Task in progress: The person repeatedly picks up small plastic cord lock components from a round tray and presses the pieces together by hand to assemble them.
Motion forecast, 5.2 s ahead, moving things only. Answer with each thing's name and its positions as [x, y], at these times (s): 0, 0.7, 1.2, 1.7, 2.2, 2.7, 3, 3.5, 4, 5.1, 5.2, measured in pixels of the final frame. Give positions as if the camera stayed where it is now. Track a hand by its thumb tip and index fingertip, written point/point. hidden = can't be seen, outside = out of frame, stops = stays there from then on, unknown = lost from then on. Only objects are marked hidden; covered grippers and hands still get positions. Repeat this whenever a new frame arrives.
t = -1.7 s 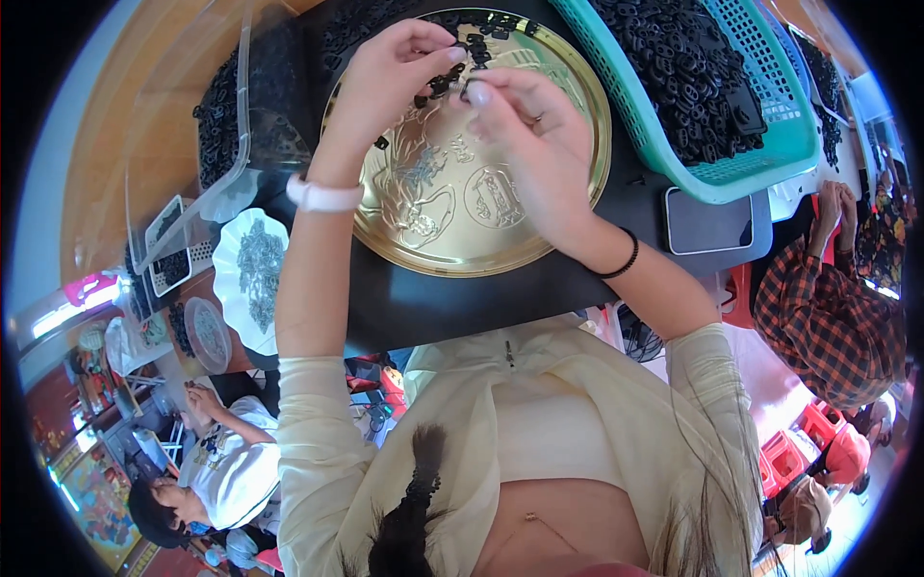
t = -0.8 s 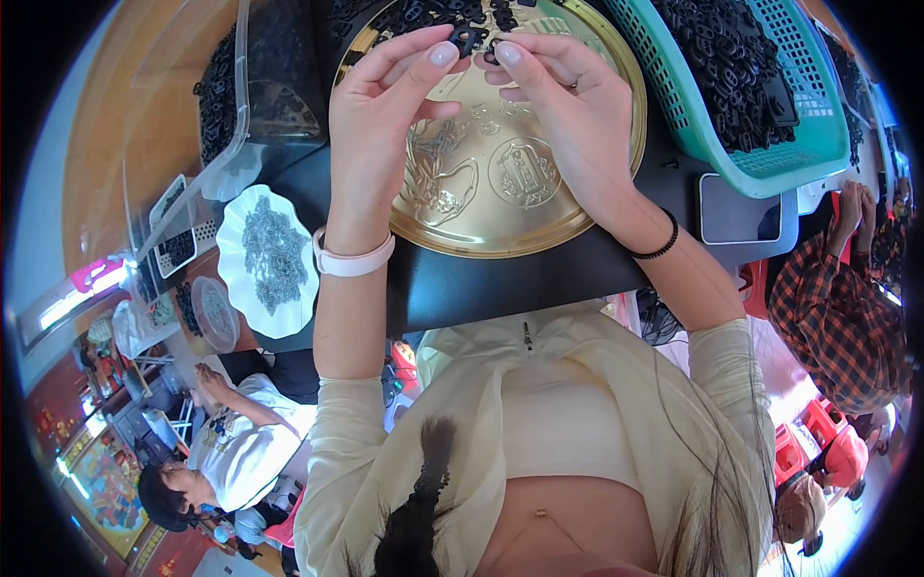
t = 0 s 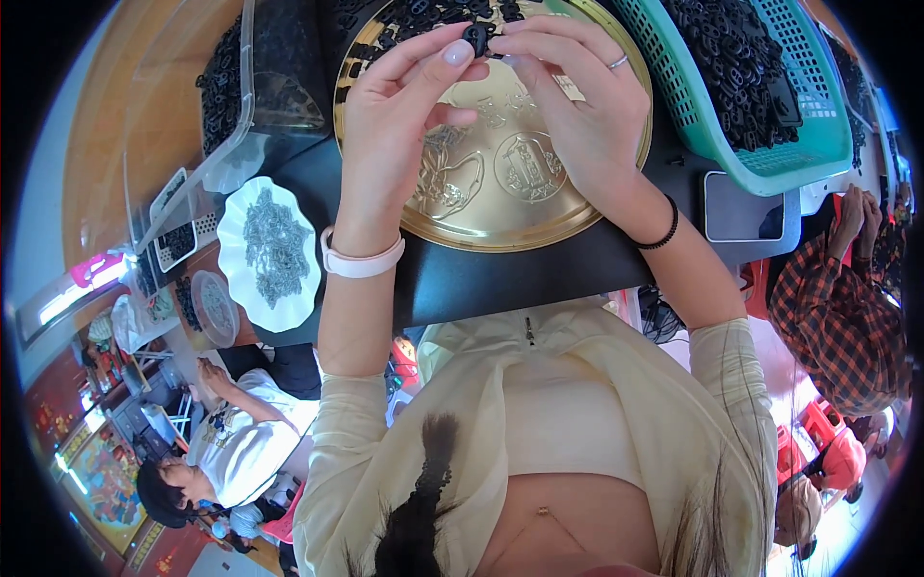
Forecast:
black cord lock housing: [476, 38] [479, 45] [485, 65] [475, 72] hidden hidden hidden hidden hidden hidden hidden
black cord lock plunger: [494, 50] [493, 44] [498, 67] [484, 72] hidden hidden hidden hidden hidden hidden hidden
black cord lock plunger: hidden hidden hidden hidden [369, 112] [409, 95] [418, 72] [504, 60] [495, 56] [477, 84] [478, 90]
left hand: [458, 55]/[463, 29] [476, 63]/[467, 35] [451, 77]/[463, 48] [457, 92]/[464, 69] [364, 121]/[363, 106] [403, 98]/[389, 92] [415, 86]/[399, 82] [469, 111]/[463, 93] [485, 125]/[480, 115] [469, 101]/[437, 95] [470, 106]/[442, 98]
right hand: [515, 56]/[504, 40] [508, 52]/[501, 33] [503, 60]/[466, 29] [486, 86]/[435, 61] [758, 24]/outside [835, 238]/[843, 225] [595, 225]/[577, 189] [519, 50]/[507, 39] [506, 48]/[488, 41] [489, 83]/[477, 67] [488, 93]/[480, 74]

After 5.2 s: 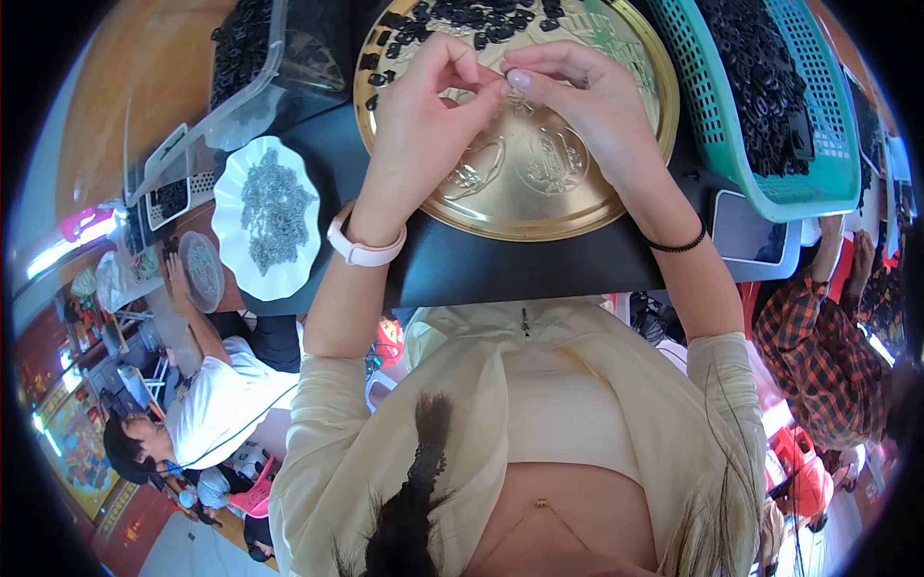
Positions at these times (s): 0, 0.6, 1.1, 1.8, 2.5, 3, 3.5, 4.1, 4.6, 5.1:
black cord lock plunger: [510, 75] [525, 65] [540, 41] [536, 38] [524, 39] [527, 40] [522, 51] [530, 79] hidden hidden
black cord lock housing: hidden hidden [487, 4] [504, 34] [498, 31] [510, 42] [509, 51] [520, 77] [603, 12] hidden
left hand: [499, 91]/[471, 78] [504, 79]/[487, 56] [502, 8]/outside [496, 48]/[491, 23] [486, 45]/[486, 16] [497, 57]/[499, 30] [501, 60]/[500, 37] [501, 81]/[518, 60] [491, 28]/[496, 3] [477, 104]/[470, 98]
right hand: [520, 80]/[513, 60] [535, 70]/[523, 61] [545, 46]/[543, 46] [547, 46]/[538, 37] [538, 54]/[532, 39] [540, 54]/[534, 31] [534, 60]/[522, 48] [539, 81]/[482, 47] [614, 17]/outside [637, 37]/[627, 12]

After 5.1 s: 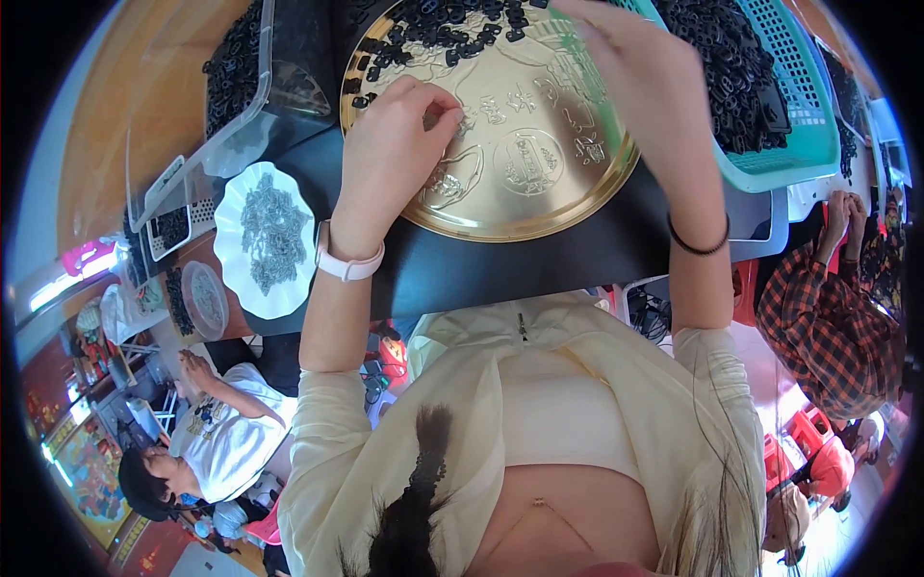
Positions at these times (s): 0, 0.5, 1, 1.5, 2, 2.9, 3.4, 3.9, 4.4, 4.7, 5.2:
black cord lock plunger: [515, 35] [508, 36] [474, 75] [472, 76] [473, 74] [480, 69] [473, 77] [470, 86] [513, 51] [513, 48] [520, 38]
black cord lock housing: hidden hidden hidden hidden hidden hidden hidden hidden [438, 5] [444, 16] [433, 25]
left hand: [454, 117]/[448, 112] [443, 91]/[443, 83] [442, 80]/[450, 65] [453, 86]/[460, 70] [458, 85]/[463, 66] [458, 84]/[454, 56] [435, 81]/[447, 82] [462, 101]/[458, 93] [458, 3]/outside [455, 21]/[446, 7] [435, 26]/[437, 14]
right hand: [590, 34]/[579, 11] [521, 42]/[519, 24] [491, 77]/[479, 74] [485, 82]/[479, 76] [485, 80]/[478, 73] [491, 79]/[489, 62] [483, 87]/[482, 70] [481, 96]/[480, 80] [518, 55]/[512, 48] [520, 50]/[512, 50] [529, 43]/[521, 40]

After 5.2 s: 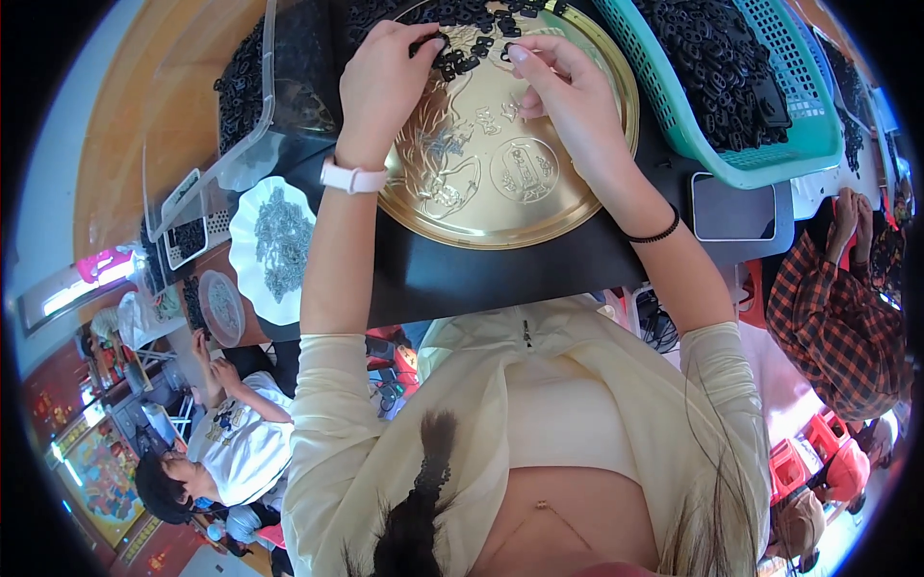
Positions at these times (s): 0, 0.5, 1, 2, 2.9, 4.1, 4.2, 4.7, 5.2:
black cord lock plunger: [508, 52] [491, 47] [496, 58] [490, 65] [489, 64] [500, 90] [499, 90] hidden hidden
black cord lock housing: [429, 42] [458, 53] [455, 63] [461, 65] [460, 63] [485, 89] [486, 89] [481, 87] hidden
left hand: [431, 43]/[432, 31] [447, 62]/[449, 42] [440, 74]/[441, 49] [445, 75]/[451, 54] [447, 75]/[448, 54] [455, 90]/[472, 71] [458, 91]/[475, 72] [468, 91]/[478, 78] [412, 98]/[413, 86]
right hand: [518, 56]/[512, 52] [514, 57]/[506, 42] [507, 67]/[498, 44] [501, 71]/[494, 55] [498, 76]/[501, 55] [501, 76]/[467, 58] [500, 76]/[464, 57] [494, 76]/[454, 62] [713, 6]/outside

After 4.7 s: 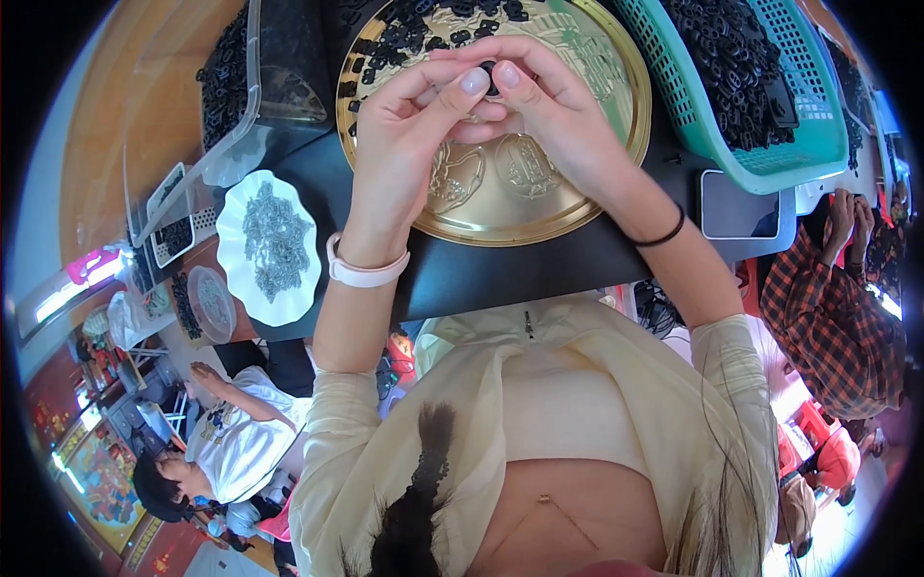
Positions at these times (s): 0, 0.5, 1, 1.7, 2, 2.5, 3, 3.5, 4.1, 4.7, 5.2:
black cord lock plunger: hidden hidden [478, 41] [476, 71] [468, 92] [456, 126] [463, 76] [461, 76] [464, 76] [506, 36] [506, 36]
black cord lock housing: hidden hidden hidden hidden hidden hidden hidden hidden hidden [418, 22] [470, 32]
tiny metal spring: hidden hidden [427, 120] [446, 76] [478, 87] [400, 63] [435, 78] [452, 80] [463, 87] hidden hidden
left hand: [476, 80]/[485, 66] [410, 86]/[410, 72] [417, 134]/[423, 112] [432, 85]/[434, 67] [463, 97]/[463, 79] [383, 74]/[377, 57] [426, 86]/[424, 71] [444, 90]/[442, 80] [456, 92]/[454, 87] [451, 26]/[450, 3] [463, 42]/[460, 21]
right hand: [505, 65]/[460, 49] [742, 11]/outside [495, 39]/[482, 25] [494, 72]/[466, 57] [493, 83]/[466, 63] [474, 127]/[463, 114] [480, 83]/[470, 80] [479, 79]/[465, 74] [476, 86]/[465, 84] [514, 43]/[500, 47] [518, 43]/[509, 39]

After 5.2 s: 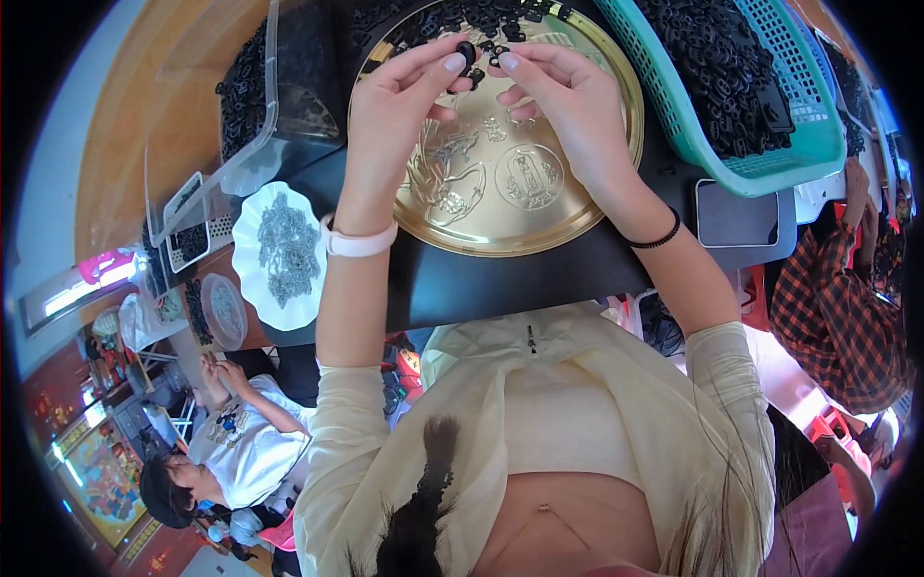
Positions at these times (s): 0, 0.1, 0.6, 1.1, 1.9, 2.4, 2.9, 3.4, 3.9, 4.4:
black cord lock plunger: [498, 56] [490, 61] [483, 67] [475, 75] hidden hidden hidden hidden hidden hidden
black cord lock housing: [465, 53] [460, 56] [461, 65] [460, 74] hidden hidden hidden hidden hidden hidden
black cord lock plunger: hidden hidden hidden hidden [467, 79] [467, 84] [482, 80] [466, 93] [465, 105] [467, 104]
tiny metal spring: hidden hidden hidden hidden hidden hidden [413, 115] [457, 101] [460, 110] [464, 109]
left hand: [458, 63]/[456, 42] [452, 67]/[452, 45] [451, 78]/[448, 55] [446, 86]/[450, 63] [399, 77]/[400, 63] [407, 125]/[412, 113] [404, 120]/[396, 111] [451, 108]/[451, 93] [457, 117]/[447, 106] [459, 116]/[445, 104]
right hand: [509, 62]/[502, 58] [503, 67]/[496, 61] [498, 74]/[492, 67] [490, 78]/[478, 61] [681, 12]/outside [491, 87]/[479, 73] [490, 81]/[485, 81] [479, 95]/[471, 92] [481, 108]/[478, 98] [482, 107]/[478, 97]

